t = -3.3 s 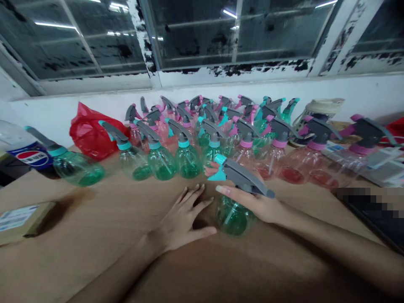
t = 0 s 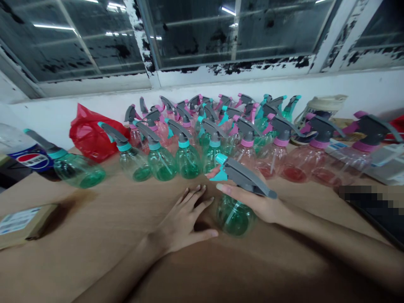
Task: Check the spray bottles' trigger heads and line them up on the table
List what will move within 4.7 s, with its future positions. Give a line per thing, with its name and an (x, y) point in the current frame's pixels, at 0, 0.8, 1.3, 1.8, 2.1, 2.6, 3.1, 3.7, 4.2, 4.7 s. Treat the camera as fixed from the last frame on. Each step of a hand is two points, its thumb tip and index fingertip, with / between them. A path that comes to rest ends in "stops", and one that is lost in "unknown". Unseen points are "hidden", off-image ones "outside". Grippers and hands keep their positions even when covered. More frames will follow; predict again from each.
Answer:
green spray bottle with grey and teal trigger: (236, 204) (236, 206) (194, 220) (114, 202) (107, 179) (114, 167) (103, 167) (102, 163) stops
green spray bottle with grey and teal trigger: (133, 160) (133, 160) (133, 160) (133, 160) (133, 160) (133, 160) (133, 160) (131, 164) (127, 172) (172, 237)
left hand: (215, 236)/(214, 200) (228, 254)/(217, 195) (196, 250)/(183, 208) (104, 234)/(89, 207) (71, 238)/(70, 223) (84, 234)/(91, 222) (80, 233)/(89, 221) (136, 166)/(118, 163) (133, 172)/(118, 167) (185, 253)/(168, 233)
right hand: (220, 190)/(211, 178) (221, 193)/(225, 168) (153, 222)/(161, 189) (71, 211)/(91, 193) (71, 180)/(93, 164) (86, 166)/(105, 151) (81, 184)/(96, 167) outside/(121, 259) (141, 214)/(150, 203) (139, 239)/(147, 186)

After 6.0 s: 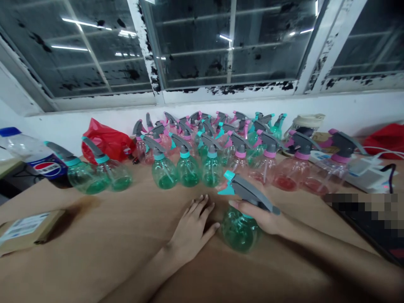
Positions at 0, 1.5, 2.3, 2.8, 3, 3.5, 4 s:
right hand: (233, 203)/(225, 198) (226, 199)/(227, 200) (227, 202)/(219, 187) (226, 200)/(223, 193) (225, 198)/(226, 197) (226, 202)/(222, 188) (228, 210)/(219, 186)

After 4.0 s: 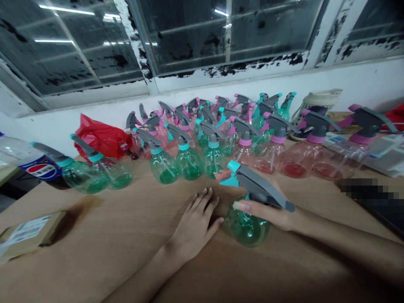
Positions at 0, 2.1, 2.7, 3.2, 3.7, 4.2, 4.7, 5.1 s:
green spray bottle with grey and teal trigger: (248, 214) (247, 212) (247, 212) (247, 212) (241, 214) (150, 227) (119, 193) (129, 175)
left hand: (221, 219)/(218, 199) (221, 219)/(218, 199) (221, 218)/(218, 198) (220, 219)/(218, 198) (216, 221)/(218, 200) (164, 240)/(153, 212) (121, 197)/(110, 188) (133, 178)/(126, 168)
right hand: (234, 206)/(222, 180) (228, 199)/(221, 180) (226, 200)/(219, 178) (227, 199)/(218, 175) (222, 201)/(222, 181) (108, 229)/(124, 190) (141, 164)/(149, 153) (141, 151)/(155, 140)

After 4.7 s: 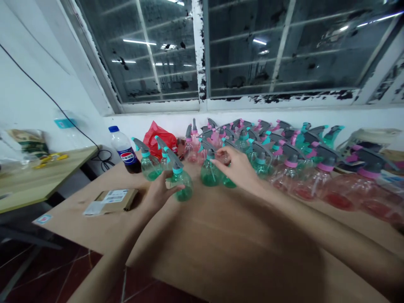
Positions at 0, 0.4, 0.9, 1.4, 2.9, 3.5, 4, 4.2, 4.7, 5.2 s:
green spray bottle with grey and teal trigger: (180, 180) (186, 169) (188, 165) stops
green spray bottle with grey and teal trigger: (210, 167) (210, 166) (209, 167) (209, 174) (290, 220) (288, 218) (291, 221) stops
left hand: (183, 184)/(175, 175) (189, 172)/(185, 163) (190, 168)/(187, 161) (190, 180)/(186, 173) (265, 242)/(256, 199) (271, 254)/(262, 201) (272, 254)/(264, 202) (270, 255)/(264, 203) stops
right hand: (212, 162)/(215, 155) (205, 152)/(212, 145) (207, 151)/(213, 152) (206, 158)/(213, 160) (286, 197)/(277, 189) (283, 195)/(277, 190) (284, 197)/(276, 190) (286, 199)/(276, 187) (285, 200)/(276, 187) (285, 195)/(282, 195)

